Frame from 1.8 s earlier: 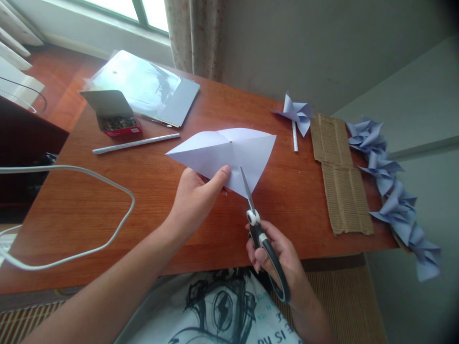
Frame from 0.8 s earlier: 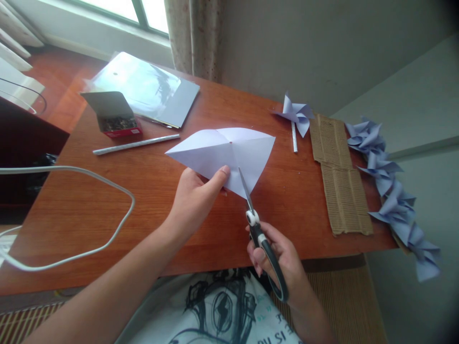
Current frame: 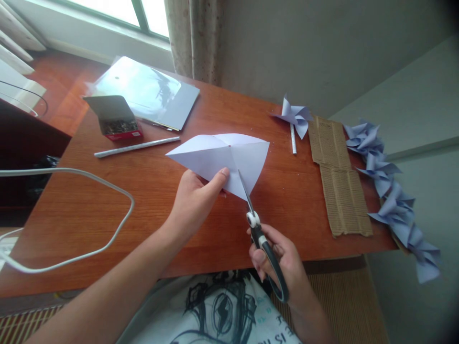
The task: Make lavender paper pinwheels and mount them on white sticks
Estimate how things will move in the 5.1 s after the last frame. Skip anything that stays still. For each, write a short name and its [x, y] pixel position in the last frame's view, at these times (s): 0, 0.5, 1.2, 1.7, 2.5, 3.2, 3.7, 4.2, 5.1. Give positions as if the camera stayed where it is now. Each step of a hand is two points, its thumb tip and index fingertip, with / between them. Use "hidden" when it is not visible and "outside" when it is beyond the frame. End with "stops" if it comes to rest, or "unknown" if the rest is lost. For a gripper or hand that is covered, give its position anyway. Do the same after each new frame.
lavender paper square with diagonal slits: [227, 154] [232, 159] [233, 158] [232, 158] [230, 162] [231, 161] [231, 162] [233, 163] [237, 161]
black and white handled scissors: [255, 226] [256, 221] [255, 217] stops
left hand: [232, 170]/[228, 178] [237, 174]/[231, 183] [237, 175]/[231, 186] [238, 175]/[231, 184] [238, 175]/[231, 184] [236, 175]/[230, 187] [237, 175]/[231, 186] [238, 177]/[232, 183] [240, 180]/[234, 184]
right hand: [251, 249]/[247, 233] [256, 243]/[246, 227] [252, 238]/[245, 221] [250, 236]/[244, 221] [249, 235]/[244, 221] [248, 238]/[245, 220] [248, 239]/[245, 223] [253, 239]/[245, 224] [246, 237]/[243, 215]

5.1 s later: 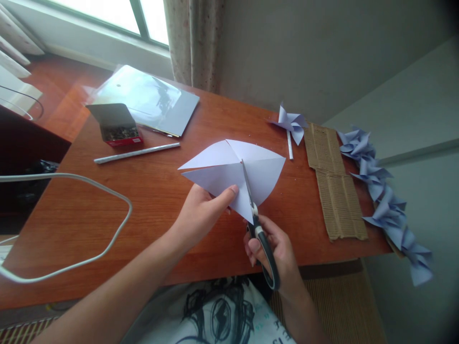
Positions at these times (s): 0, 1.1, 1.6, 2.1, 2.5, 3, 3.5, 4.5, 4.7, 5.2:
lavender paper square with diagonal slits: [237, 167] [236, 166] [238, 166] [237, 168] [239, 167] [238, 166] [223, 163] [216, 161] [218, 160] [219, 163]
black and white handled scissors: [256, 221] [256, 221] [256, 220] [257, 221] [255, 219] [255, 219] [248, 223] [302, 191] [304, 193] [298, 195]
left hand: [240, 186]/[234, 190] [240, 186]/[234, 189] [239, 185]/[233, 189] [241, 186]/[234, 190] [242, 188]/[236, 193] [242, 187]/[235, 193] [227, 176]/[225, 181] [222, 169]/[215, 171] [224, 171]/[217, 172] [224, 172]/[221, 172]
right hand: [246, 242]/[243, 220] [245, 239]/[242, 220] [248, 241]/[244, 222] [248, 242]/[241, 222] [244, 236]/[240, 222] [244, 235]/[240, 219] [240, 251]/[242, 225] [303, 209]/[306, 197] [304, 209]/[308, 199] [302, 212]/[302, 200]

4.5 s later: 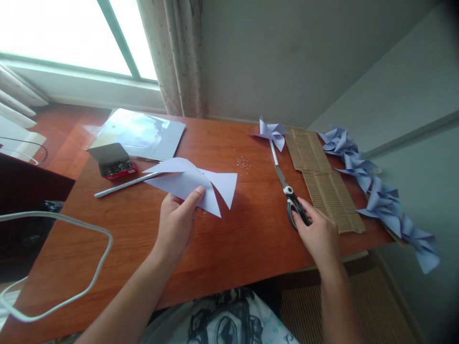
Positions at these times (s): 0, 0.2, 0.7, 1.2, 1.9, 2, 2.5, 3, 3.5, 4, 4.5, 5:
lavender paper square with diagonal slits: [201, 181] [203, 180] [204, 182] [213, 184] [235, 184] [236, 185] [231, 198] [230, 202] [225, 223] [224, 225] [228, 223] [230, 223]
left hand: [206, 187]/[202, 190] [208, 188]/[204, 190] [209, 189]/[208, 190] [215, 194]/[215, 191] [219, 191]/[216, 183] [213, 188]/[212, 183] [210, 192]/[209, 192] [219, 192]/[224, 179] [235, 191]/[238, 192] [237, 193]/[239, 196] [239, 187]/[236, 196] [241, 190]/[237, 198]
right hand: [294, 212]/[296, 200] [296, 212]/[299, 201] [295, 215]/[294, 203] [279, 205]/[254, 210] [252, 171]/[253, 169] [253, 172]/[255, 170] [255, 179]/[252, 174] [245, 181]/[244, 180] [239, 186]/[237, 186] [243, 189]/[236, 190] [242, 191]/[235, 190] [244, 183]/[240, 185]

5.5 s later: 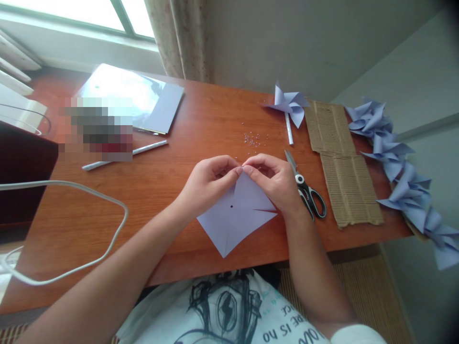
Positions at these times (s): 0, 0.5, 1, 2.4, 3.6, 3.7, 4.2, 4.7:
left hand: [245, 171]/[244, 180] [243, 172]/[242, 181] [240, 171]/[239, 180] [239, 172]/[240, 177] [235, 169]/[238, 170] stops

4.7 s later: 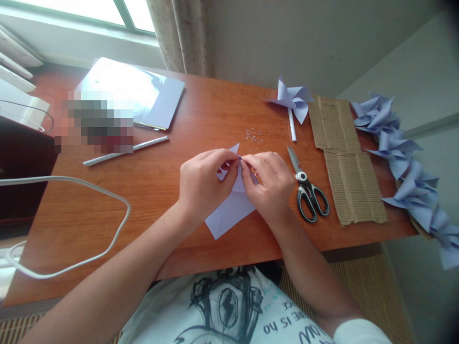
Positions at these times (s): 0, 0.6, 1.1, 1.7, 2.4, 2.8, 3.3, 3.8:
left hand: [235, 163]/[238, 164] [234, 161]/[236, 164] [237, 162]/[236, 165] [235, 162]/[237, 166] [245, 168]/[243, 171] [247, 169]/[245, 169] [246, 169]/[245, 170] [245, 165]/[243, 168]
right hand: [245, 164]/[238, 164] [246, 166]/[235, 160] [246, 165]/[233, 161] [247, 162]/[238, 162] [247, 167]/[247, 165] [247, 166]/[248, 167] [247, 166]/[245, 164] [310, 202]/[313, 188]

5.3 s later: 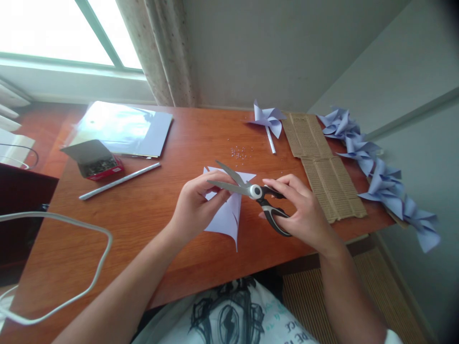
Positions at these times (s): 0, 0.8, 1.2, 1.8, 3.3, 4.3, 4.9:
lavender paper square with diagonal slits: [227, 209] [227, 210] [227, 210] [225, 213] [219, 209] [214, 216] [215, 218]
black and white handled scissors: [257, 193] [259, 194] [258, 194] [257, 194] [293, 191] [285, 188] [285, 188]
left hand: [236, 189]/[238, 190] [235, 189]/[238, 191] [234, 189]/[237, 192] [235, 189]/[239, 190] [228, 182]/[227, 184] [224, 184]/[227, 181] [232, 185]/[229, 189]
right hand: [263, 210]/[261, 180] [265, 210]/[261, 181] [265, 211]/[260, 182] [265, 208]/[259, 183] [297, 207]/[299, 194] [230, 185]/[229, 183] [231, 188]/[229, 191]

